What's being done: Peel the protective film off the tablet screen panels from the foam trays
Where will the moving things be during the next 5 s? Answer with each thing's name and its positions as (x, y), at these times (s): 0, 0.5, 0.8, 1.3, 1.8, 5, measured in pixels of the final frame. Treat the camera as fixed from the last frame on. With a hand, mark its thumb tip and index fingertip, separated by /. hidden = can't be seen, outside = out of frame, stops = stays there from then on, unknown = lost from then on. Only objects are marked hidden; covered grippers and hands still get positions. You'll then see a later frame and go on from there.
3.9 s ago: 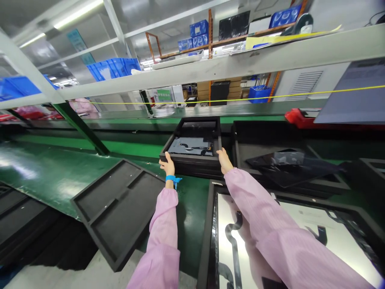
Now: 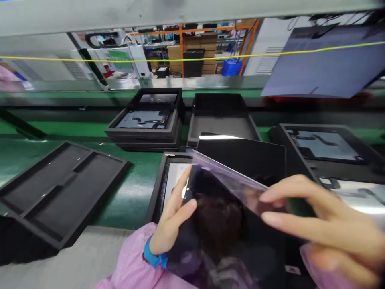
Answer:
black two-slot foam tray: (63, 191) (63, 191) (63, 191) (63, 191) (63, 191) (78, 189)
tablet screen panel with protective film: (232, 217) (218, 217) (215, 213) (220, 220) (223, 210) (88, 193)
left hand: (195, 199)/(189, 168) (168, 203)/(165, 177) (175, 182)/(175, 162) (169, 187)/(167, 165) (172, 183)/(171, 166) (118, 202)/(117, 195)

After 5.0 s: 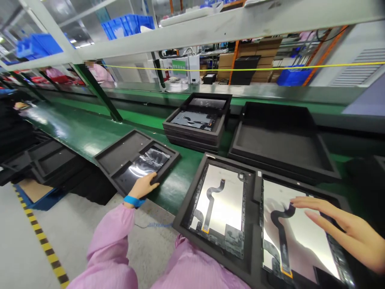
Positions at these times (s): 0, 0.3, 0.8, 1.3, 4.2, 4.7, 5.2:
black two-slot foam tray: (137, 163) (148, 166) (143, 166) stops
tablet screen panel with protective film: (143, 168) (161, 167) stops
left hand: (160, 183)/(159, 177) (183, 178)/(180, 173) (209, 203)/(208, 187) (201, 197)/(206, 192) (180, 136)/(177, 133) unknown
right hand: (308, 219)/(297, 205) (294, 214)/(283, 206) (236, 176)/(235, 171) (226, 175)/(226, 170) (212, 146)/(216, 145) (247, 185)/(241, 181) (239, 184)/(240, 177)

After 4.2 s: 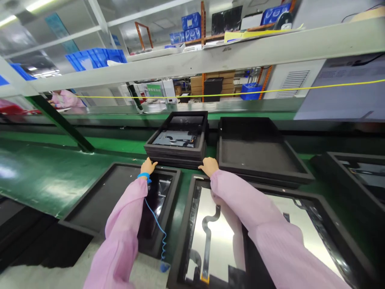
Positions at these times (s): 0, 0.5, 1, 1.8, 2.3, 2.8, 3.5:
tablet screen panel with protective film: (215, 237) (215, 237) (215, 237) (249, 200) hidden (304, 255) (327, 258)
right hand: (198, 166)/(202, 163) (240, 203)/(233, 199) (232, 203)/(232, 194) (290, 193)/(277, 187) (342, 168)/(287, 159) unknown

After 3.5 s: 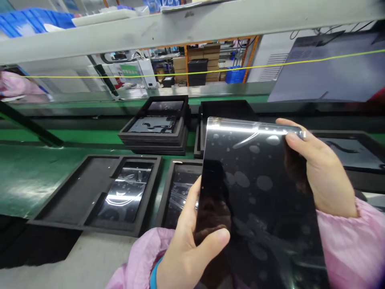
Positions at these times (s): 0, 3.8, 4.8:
tablet screen panel with protective film: (259, 209) (216, 204) (233, 220)
left hand: (228, 227)/(205, 176) (181, 206)/(174, 184) (188, 189)/(187, 172)

